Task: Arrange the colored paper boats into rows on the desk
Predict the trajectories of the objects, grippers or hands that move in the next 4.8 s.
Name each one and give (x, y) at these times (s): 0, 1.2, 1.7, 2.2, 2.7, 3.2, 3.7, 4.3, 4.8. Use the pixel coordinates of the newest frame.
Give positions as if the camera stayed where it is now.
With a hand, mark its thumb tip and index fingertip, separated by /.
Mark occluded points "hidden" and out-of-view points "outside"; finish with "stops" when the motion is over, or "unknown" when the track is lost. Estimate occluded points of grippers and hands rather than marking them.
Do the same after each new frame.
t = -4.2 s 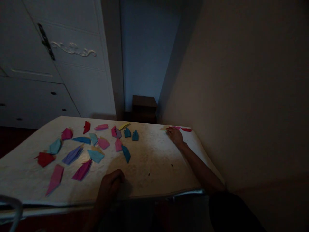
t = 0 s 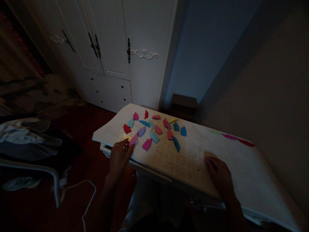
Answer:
long pink paper boat: (134, 139) (243, 150) (251, 147) (252, 146) (252, 146) (256, 147) (252, 147) (248, 147) (248, 147)
left hand: (132, 144)/(129, 140) (235, 149)/(238, 146) (245, 147)/(243, 149) (245, 146)/(246, 147) (248, 146)/(250, 144) (261, 150)/(252, 146) (261, 149)/(257, 144) (232, 149)/(232, 146) (201, 155)/(202, 156)
right hand: (207, 161)/(205, 159) (235, 171)/(227, 168) (232, 170)/(225, 168) (233, 170)/(226, 169) (234, 171)/(226, 170) (232, 172)/(225, 170) (230, 172)/(225, 171) (232, 173)/(225, 171) (233, 175)/(225, 172)

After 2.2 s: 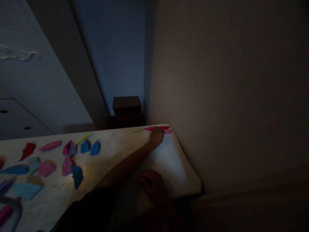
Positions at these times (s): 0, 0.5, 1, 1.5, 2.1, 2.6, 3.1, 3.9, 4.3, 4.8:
left hand: (163, 134)/(165, 134) (164, 133)/(166, 130) (172, 133)/(168, 131) (171, 132)/(169, 128) (149, 145)/(150, 142) (107, 178)/(113, 176) (82, 194)/(90, 196) (76, 194)/(81, 218) (75, 195)/(74, 225) (83, 196)/(87, 215)
right hand: (139, 178)/(136, 179) (139, 179)/(136, 180) (139, 180)/(135, 181) (138, 181)/(136, 181) (139, 181)/(136, 182) (138, 184)/(138, 181) (109, 176)/(122, 177) (41, 162)/(72, 165) (60, 167)/(79, 169) (71, 182)/(80, 173)

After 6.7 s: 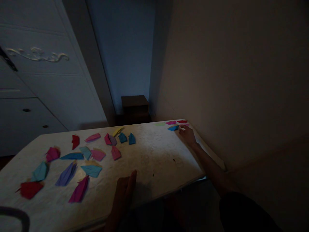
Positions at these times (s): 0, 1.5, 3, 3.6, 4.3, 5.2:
blue paper boat: (73, 156) (73, 156) (73, 156) (78, 154) (74, 155) (160, 130)
left hand: (135, 172)/(127, 190) (132, 169)/(128, 189) (67, 162)/(72, 160) (68, 162)/(69, 164) (66, 162)/(67, 161) (153, 130)/(154, 131)
right hand: (179, 130)/(177, 127) (165, 144)/(166, 148) (167, 144)/(165, 146) (166, 144)/(165, 148) (166, 143)/(166, 149) (163, 144)/(168, 153)

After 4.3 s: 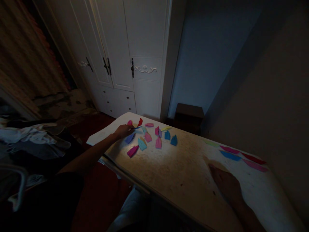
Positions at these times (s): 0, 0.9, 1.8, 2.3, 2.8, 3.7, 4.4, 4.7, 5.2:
blue paper boat: (138, 129) (212, 147) (213, 148) (213, 147) (209, 147) stops
pale turquoise paper boat: (144, 130) (144, 130) (144, 130) (144, 130) (144, 130) (144, 130) (144, 130) (145, 131) (141, 123)
left hand: (134, 130)/(134, 130) (201, 142)/(201, 144) (210, 146)/(208, 143) (210, 148)/(209, 145) (205, 150)/(207, 147) (158, 160)/(162, 159) (155, 160)/(159, 160) stops
right hand: (211, 165)/(208, 172) (207, 163)/(209, 178) (208, 162)/(211, 178) (208, 162)/(211, 178) (209, 162)/(214, 178) (202, 155)/(212, 171) (145, 127)/(148, 129) (144, 132)/(145, 130) (141, 122)/(140, 123)

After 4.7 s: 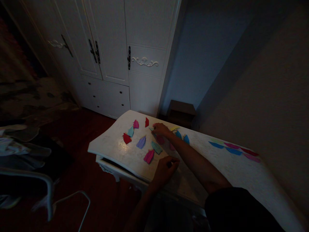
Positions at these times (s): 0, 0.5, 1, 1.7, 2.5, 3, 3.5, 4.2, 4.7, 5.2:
pale turquoise paper boat: (154, 131) (154, 124) (172, 137) (180, 153) (183, 159) (187, 161) (221, 159) (250, 160) stops
left hand: (177, 163)/(180, 162) (177, 163)/(180, 162) (178, 162)/(180, 162) (177, 158)/(176, 156) (180, 159)/(175, 165) (183, 161)/(178, 167) (183, 161)/(178, 163) (181, 159)/(173, 160) stops
right hand: (153, 133)/(153, 131) (154, 123)/(151, 123) (174, 134)/(169, 133) (184, 154)/(182, 154) (186, 160)/(189, 166) (190, 162)/(192, 167) (229, 161)/(225, 165) (263, 162)/(259, 166) (247, 164)/(245, 159) (249, 164)/(248, 159)

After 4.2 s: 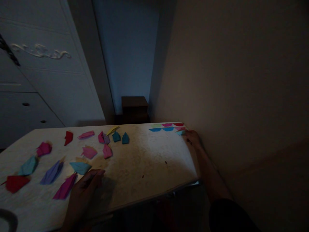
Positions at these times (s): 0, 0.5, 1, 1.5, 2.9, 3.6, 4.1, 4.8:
wide red paper boat: (16, 183) (16, 183) (16, 183) (16, 183) (12, 184) (3, 186) (5, 188) (5, 188)
left hand: (103, 172)/(103, 175) (103, 172)/(102, 177) (103, 172)/(101, 178) (102, 172)/(103, 178) (31, 179)/(37, 177) (12, 179)/(11, 176) (15, 177)/(15, 171) (71, 141)/(70, 142)
right hand: (185, 131)/(185, 134) (177, 137)/(176, 134) (178, 137)/(177, 132) (162, 145)/(163, 146) (156, 156)/(155, 154) (160, 158)/(155, 157) stops

